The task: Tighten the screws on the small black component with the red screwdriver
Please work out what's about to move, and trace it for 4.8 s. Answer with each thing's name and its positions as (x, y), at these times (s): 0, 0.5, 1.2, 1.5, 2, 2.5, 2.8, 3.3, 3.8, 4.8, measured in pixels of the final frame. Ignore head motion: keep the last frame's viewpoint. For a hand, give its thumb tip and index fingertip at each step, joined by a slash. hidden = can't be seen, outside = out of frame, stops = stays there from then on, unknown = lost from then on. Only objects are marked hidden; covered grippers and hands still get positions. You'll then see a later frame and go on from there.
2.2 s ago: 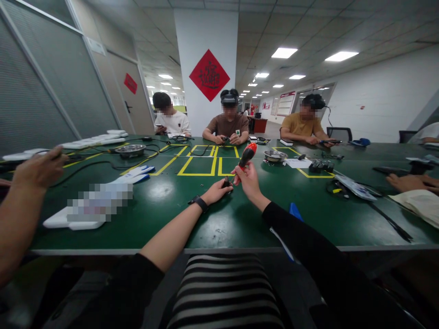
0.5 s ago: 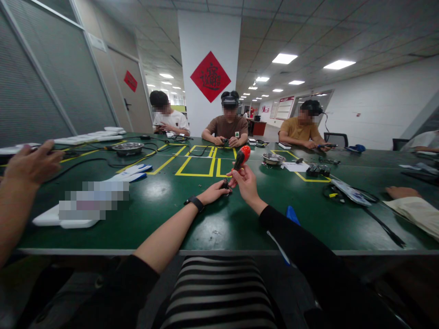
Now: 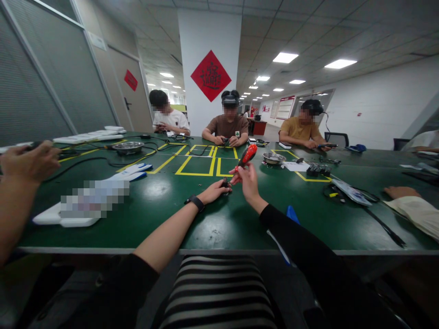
red and black screwdriver: (245, 160) (246, 163) (245, 162) (244, 160) (251, 159) (255, 179) (255, 178) (249, 176) stops
small black component: (226, 185) (226, 185) (225, 186) (225, 186) (225, 184) (223, 185) (224, 183) (195, 160) (167, 170) (167, 170)
left hand: (230, 189)/(232, 187) (230, 189)/(232, 187) (231, 192)/(231, 187) (231, 192)/(231, 187) (232, 190)/(232, 187) (228, 194)/(225, 183) (228, 191)/(225, 188) (200, 163)/(196, 165) (168, 173)/(163, 170) (168, 165)/(167, 168)
right hand: (240, 168)/(242, 166) (236, 168)/(243, 167) (236, 170)/(242, 167) (240, 168)/(241, 165) (246, 166)/(249, 164) (264, 168)/(258, 178) (265, 168)/(258, 178) (251, 169)/(248, 178) stops

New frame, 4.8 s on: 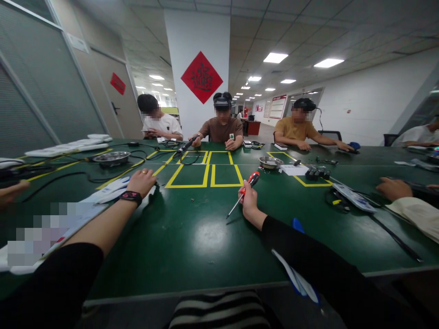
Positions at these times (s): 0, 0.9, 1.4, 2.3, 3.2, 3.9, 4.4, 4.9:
red and black screwdriver: (246, 187) (248, 188) (249, 189) hidden (236, 189) (225, 192) (223, 195) (228, 192)
small black component: (155, 185) (159, 182) (181, 173) (220, 203) (219, 206) stops
left hand: (154, 181)/(154, 183) (156, 176)/(157, 179) (185, 175)/(180, 173) (226, 208)/(227, 193) (196, 194)/(195, 194) stops

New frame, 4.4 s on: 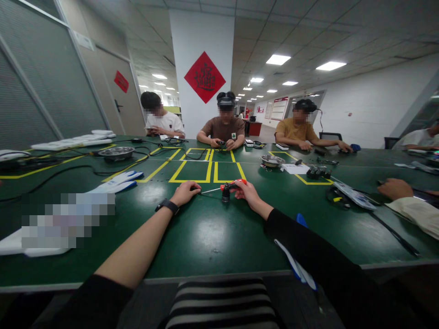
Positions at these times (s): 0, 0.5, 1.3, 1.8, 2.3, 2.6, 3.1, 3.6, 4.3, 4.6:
red and black screwdriver: (229, 186) (233, 184) (235, 181) (236, 186) (239, 199) (238, 207) stops
left hand: (200, 190)/(200, 190) (201, 190)/(200, 190) (204, 181)/(202, 189) (202, 178)/(203, 181) (214, 185)/(214, 188) (216, 186)/(217, 191) (221, 194)/(219, 198) (221, 192)/(222, 196) (225, 201)/(229, 179) (224, 199)/(226, 179)
right hand: (236, 182)/(233, 184) (243, 178)/(239, 182) (248, 176)/(243, 180) (237, 191)/(242, 186) (236, 194)/(245, 199) (230, 189)/(230, 188) (226, 194)/(224, 194) (227, 191)/(226, 191) (230, 191)/(230, 191) (229, 197)/(229, 196)

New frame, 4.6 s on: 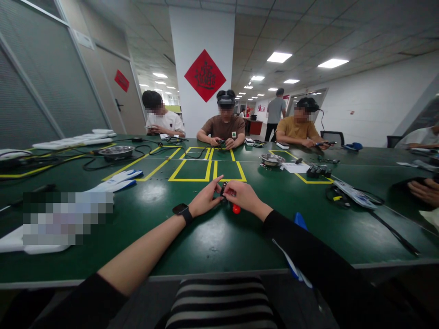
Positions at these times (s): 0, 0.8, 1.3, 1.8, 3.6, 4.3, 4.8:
red and black screwdriver: (235, 207) (235, 207) (235, 207) (235, 207) (239, 184) (240, 173) (250, 188)
left hand: (222, 198)/(224, 178) (225, 200)/(223, 195) (225, 200)/(222, 195) (225, 200)/(223, 195) (228, 194)/(228, 194) stops
right hand: (227, 195)/(228, 195) (226, 195)/(228, 195) (226, 195)/(227, 196) (227, 196)/(227, 197) (238, 178)/(235, 177) (248, 171)/(248, 175) (251, 172)/(254, 176)

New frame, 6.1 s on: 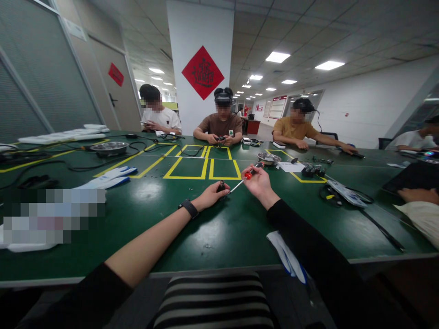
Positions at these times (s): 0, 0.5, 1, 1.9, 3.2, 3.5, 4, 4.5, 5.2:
red and black screwdriver: (248, 175) (246, 173) (245, 170) (249, 164) (246, 171) (245, 174) (247, 170) (243, 163) (244, 163)
right hand: (254, 167)/(255, 166) (248, 167)/(245, 166) (242, 169)/(242, 165) (239, 170)/(237, 168) (237, 177)/(234, 175) (236, 179)/(233, 177) (236, 177)/(235, 174) (234, 175)/(236, 170) (238, 172)/(237, 165)

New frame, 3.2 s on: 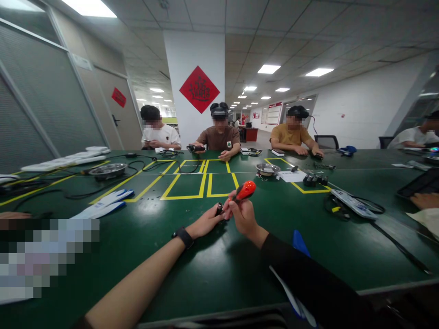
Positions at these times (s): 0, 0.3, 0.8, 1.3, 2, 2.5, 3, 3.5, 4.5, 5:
right hand: (231, 203)/(229, 200) (230, 206)/(227, 203) (230, 203)/(229, 199) (227, 201)/(230, 194) (232, 198)/(231, 188) stops

